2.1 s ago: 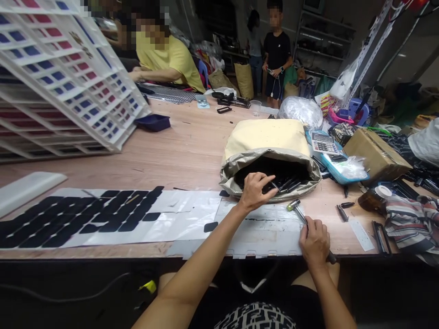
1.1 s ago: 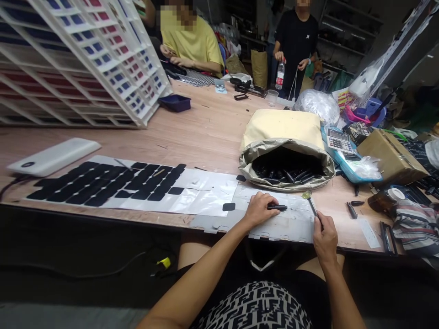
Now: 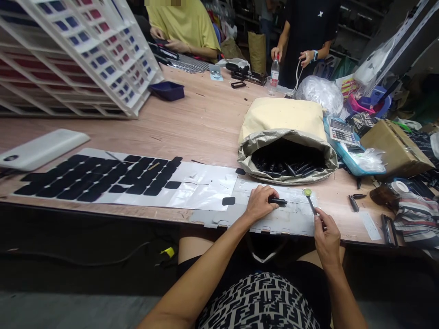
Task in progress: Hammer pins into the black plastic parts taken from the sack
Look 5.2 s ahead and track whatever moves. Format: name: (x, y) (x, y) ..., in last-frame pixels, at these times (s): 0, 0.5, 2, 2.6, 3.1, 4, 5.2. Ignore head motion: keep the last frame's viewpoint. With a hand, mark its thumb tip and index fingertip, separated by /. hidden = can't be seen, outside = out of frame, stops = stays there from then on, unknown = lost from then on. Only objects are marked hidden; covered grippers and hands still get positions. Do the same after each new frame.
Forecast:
small yellow-faced hammer: (317, 216) (319, 216) (309, 215) (305, 218) (333, 215) (333, 214) (300, 222)
black plastic part: (276, 200) (278, 201) (278, 199) (279, 200) (270, 254) hidden hidden
left hand: (277, 204)/(278, 200) (280, 201)/(278, 201) (279, 200)/(281, 199) (278, 200)/(281, 198) (271, 257)/(273, 256) (273, 177)/(274, 170) (278, 210)/(279, 204)
right hand: (317, 217)/(315, 208) (319, 217)/(316, 209) (311, 217)/(306, 208) (308, 219)/(302, 210) (333, 212)/(332, 207) (332, 214)/(332, 208) (305, 226)/(299, 216)

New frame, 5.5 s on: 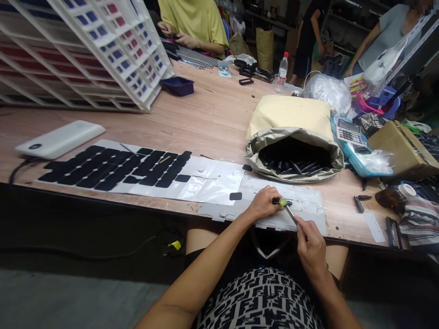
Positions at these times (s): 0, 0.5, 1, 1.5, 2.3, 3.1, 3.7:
small yellow-faced hammer: (296, 222) (312, 220) (336, 214) (336, 215) (335, 215) (336, 215) (311, 221)
black plastic part: (281, 201) (281, 202) (286, 225) hidden hidden hidden hidden
left hand: (283, 206)/(282, 204) (283, 207)/(283, 203) (286, 231)/(288, 227) (270, 244)/(271, 241) (298, 170)/(301, 169) (281, 204)/(283, 199) (280, 202)/(283, 198)
right hand: (301, 227)/(295, 217) (316, 224)/(311, 214) (336, 214)/(334, 206) (336, 214)/(334, 207) (335, 215)/(335, 207) (336, 214)/(335, 207) (312, 224)/(308, 214)

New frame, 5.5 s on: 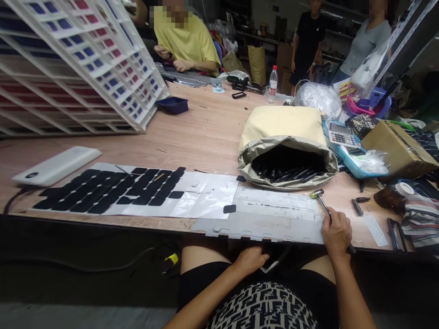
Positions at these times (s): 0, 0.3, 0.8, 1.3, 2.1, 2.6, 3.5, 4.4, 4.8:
small yellow-faced hammer: (331, 217) (330, 216) (330, 217) (331, 218) (330, 217) (298, 224) (326, 214) (331, 217) (330, 216)
right hand: (330, 216)/(328, 208) (329, 216)/(328, 209) (330, 217)/(328, 209) (330, 217)/(328, 209) (328, 214)/(328, 209) (299, 225)/(295, 218) (324, 216)/(324, 209) (330, 215)/(330, 210) (330, 215)/(330, 210)

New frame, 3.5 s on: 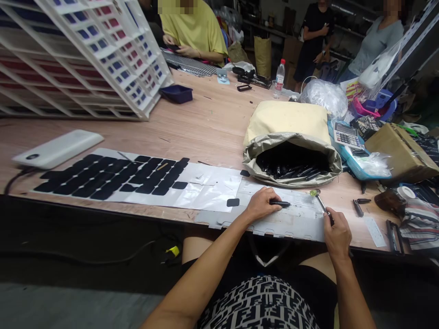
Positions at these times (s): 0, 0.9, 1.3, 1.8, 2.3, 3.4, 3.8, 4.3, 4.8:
small yellow-faced hammer: (328, 214) (333, 217) (332, 216) (332, 216) (332, 218) (307, 220) (325, 215) (335, 217) (335, 218)
left hand: (280, 207)/(281, 203) (267, 252)/(267, 253) (278, 261)/(280, 257) (280, 164)/(275, 169) (283, 203)/(284, 199) (283, 206)/(285, 203) (283, 206)/(284, 203) (284, 214)/(286, 213) (269, 255)/(265, 258)
right hand: (327, 215)/(326, 209) (332, 215)/(332, 210) (331, 215)/(332, 210) (331, 216)/(331, 210) (331, 215)/(331, 210) (309, 224)/(304, 216) (324, 218)/(322, 211) (334, 215)/(334, 210) (334, 216)/(334, 210)

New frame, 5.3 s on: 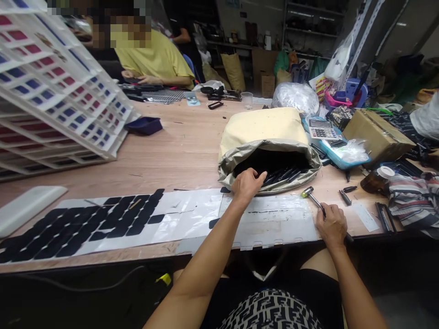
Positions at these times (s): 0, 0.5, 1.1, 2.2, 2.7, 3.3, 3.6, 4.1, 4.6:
small yellow-faced hammer: (323, 211) (324, 211) (287, 221) (329, 210) (327, 210) (327, 211) (327, 211) (327, 211) (289, 222)
black plastic part: hidden (266, 200) (266, 207) (269, 207) (267, 263) hidden hidden hidden hidden
left hand: (267, 173)/(259, 177) (264, 201)/(264, 197) (267, 211)/(268, 206) (267, 211)/(267, 210) (267, 267)/(267, 267) (266, 172)/(268, 164) (266, 168)/(267, 165) (267, 215)/(267, 210) (268, 214)/(267, 208)
right hand: (322, 210)/(322, 205) (322, 210)/(322, 205) (288, 224)/(283, 214) (327, 208)/(326, 202) (326, 209)/(325, 203) (326, 210)/(325, 204) (326, 211)/(326, 204) (325, 210)/(325, 203) (291, 225)/(285, 216)

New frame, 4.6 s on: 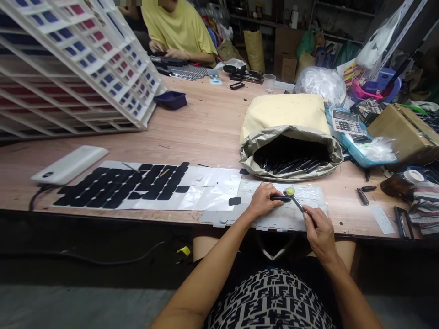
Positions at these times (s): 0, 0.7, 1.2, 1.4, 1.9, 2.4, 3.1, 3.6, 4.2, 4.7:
small yellow-faced hammer: (305, 213) (319, 206) (338, 204) (338, 203) (337, 203) (338, 203) (339, 205) (299, 214) (316, 209) (332, 205)
black plastic part: (280, 197) (280, 198) (282, 213) (281, 254) hidden hidden hidden hidden hidden hidden
black plastic part: hidden hidden hidden hidden hidden hidden (282, 199) (281, 196) (283, 199) (285, 230)
left hand: (282, 202)/(282, 197) (282, 201)/(282, 197) (284, 217)/(287, 215) (283, 257)/(285, 252) (288, 241)/(291, 236) (269, 168)/(266, 167) (281, 202)/(283, 198) (282, 202)/(282, 198) (281, 202)/(283, 198) (283, 231)/(285, 229)
right hand: (307, 215)/(301, 207) (321, 209)/(318, 202) (337, 202)/(336, 196) (336, 201)/(337, 196) (336, 202)/(336, 196) (337, 202)/(337, 196) (337, 204)/(335, 197) (302, 216)/(296, 208) (317, 211)/(314, 204) (332, 205)/(331, 199)

